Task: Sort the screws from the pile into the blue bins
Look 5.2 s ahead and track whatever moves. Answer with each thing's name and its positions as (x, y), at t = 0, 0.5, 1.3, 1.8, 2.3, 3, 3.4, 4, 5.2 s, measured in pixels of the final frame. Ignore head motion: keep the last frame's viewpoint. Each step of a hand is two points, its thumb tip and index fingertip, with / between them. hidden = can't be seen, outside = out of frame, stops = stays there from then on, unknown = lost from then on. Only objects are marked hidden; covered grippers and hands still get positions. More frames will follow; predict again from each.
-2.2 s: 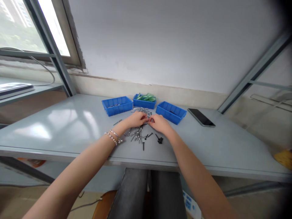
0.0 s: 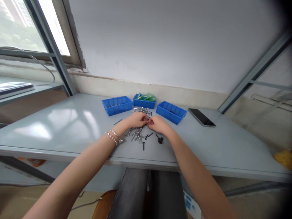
small metal screw: (148, 121) (149, 120) (148, 119) (148, 117) (159, 109) (172, 110) (173, 111) hidden hidden
small dark screw: hidden hidden hidden hidden hidden hidden hidden (147, 120) (149, 112)
left hand: (148, 122)/(146, 123) (147, 121)/(146, 123) (148, 115)/(146, 119) (149, 114)/(144, 118) (149, 116)/(146, 119) (146, 124)/(146, 124) (144, 124)/(145, 125) (145, 122)/(145, 124) (149, 115)/(149, 114)
right hand: (149, 125)/(149, 126) (150, 122)/(150, 123) (146, 121)/(149, 123) (149, 119)/(149, 122) (160, 109)/(159, 111) (173, 111)/(172, 112) (173, 112)/(174, 113) (158, 112)/(156, 112) (150, 114)/(149, 119)

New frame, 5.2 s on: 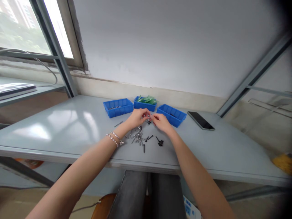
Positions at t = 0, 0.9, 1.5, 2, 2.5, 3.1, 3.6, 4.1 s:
left hand: (149, 117)/(150, 116) (149, 117)/(149, 118) (149, 118)/(148, 119) (149, 119)/(148, 119) (149, 119)/(148, 119) (149, 121)/(148, 122) (148, 124)/(147, 125) (149, 118)/(149, 119)

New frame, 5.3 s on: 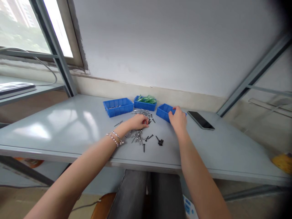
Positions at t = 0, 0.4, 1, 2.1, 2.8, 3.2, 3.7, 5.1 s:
silver screw: hidden hidden hidden (144, 115) (147, 117) (147, 115) (146, 113) (136, 104)
left hand: (148, 127)/(147, 126) (137, 115)/(139, 113) (139, 116)/(141, 115) (143, 118)/(144, 118) (148, 118)/(145, 121) (147, 117)/(147, 118) (146, 115)/(146, 116) (136, 105)/(137, 105)
right hand: (172, 112)/(173, 109) (149, 135)/(150, 127) (145, 137)/(146, 131) (148, 126)/(147, 128) (154, 120)/(153, 120) (151, 119)/(152, 119) (154, 115)/(153, 119) (151, 116)/(152, 119)

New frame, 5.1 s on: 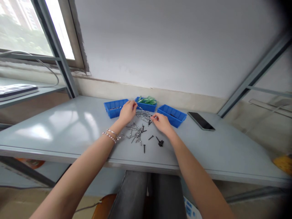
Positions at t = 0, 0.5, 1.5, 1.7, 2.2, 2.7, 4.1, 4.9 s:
short black screw: (144, 131) (144, 131) (144, 131) (144, 131) (145, 132) (147, 129) (152, 121) (152, 119)
silver screw: (136, 105) (128, 100) hidden hidden hidden hidden hidden hidden
left hand: (136, 106)/(137, 106) (127, 101)/(128, 101) (126, 107)/(126, 107) (127, 107)/(126, 106) (128, 109)/(127, 106) (134, 108)/(134, 106) (148, 120)/(149, 121) (147, 116)/(147, 119)
right hand: (151, 117)/(152, 120) (151, 118)/(151, 121) (148, 123)/(148, 123) (145, 135)/(145, 127) (147, 134)/(146, 132) (148, 129)/(148, 131) (152, 121)/(151, 121) (152, 119)/(151, 121)

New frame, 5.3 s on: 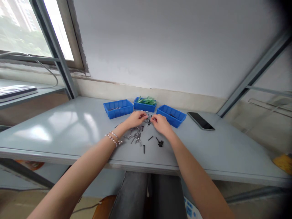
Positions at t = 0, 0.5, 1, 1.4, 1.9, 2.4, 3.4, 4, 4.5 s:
short black screw: (151, 120) (150, 119) (150, 118) (150, 118) (150, 116) (149, 116) (167, 112) hidden hidden
left hand: (148, 117)/(147, 119) (147, 120)/(148, 121) (147, 121)/(148, 120) (148, 121)/(148, 120) (148, 118)/(148, 120) (148, 118)/(148, 118) (140, 117)/(140, 115) (137, 118)/(138, 117) (139, 119)/(140, 118)
right hand: (152, 120)/(150, 121) (151, 120)/(149, 120) (150, 119)/(150, 121) (151, 118)/(151, 122) (151, 117)/(151, 119) (150, 117)/(150, 120) (167, 111)/(166, 113) (176, 115)/(174, 115) (169, 113)/(169, 111)

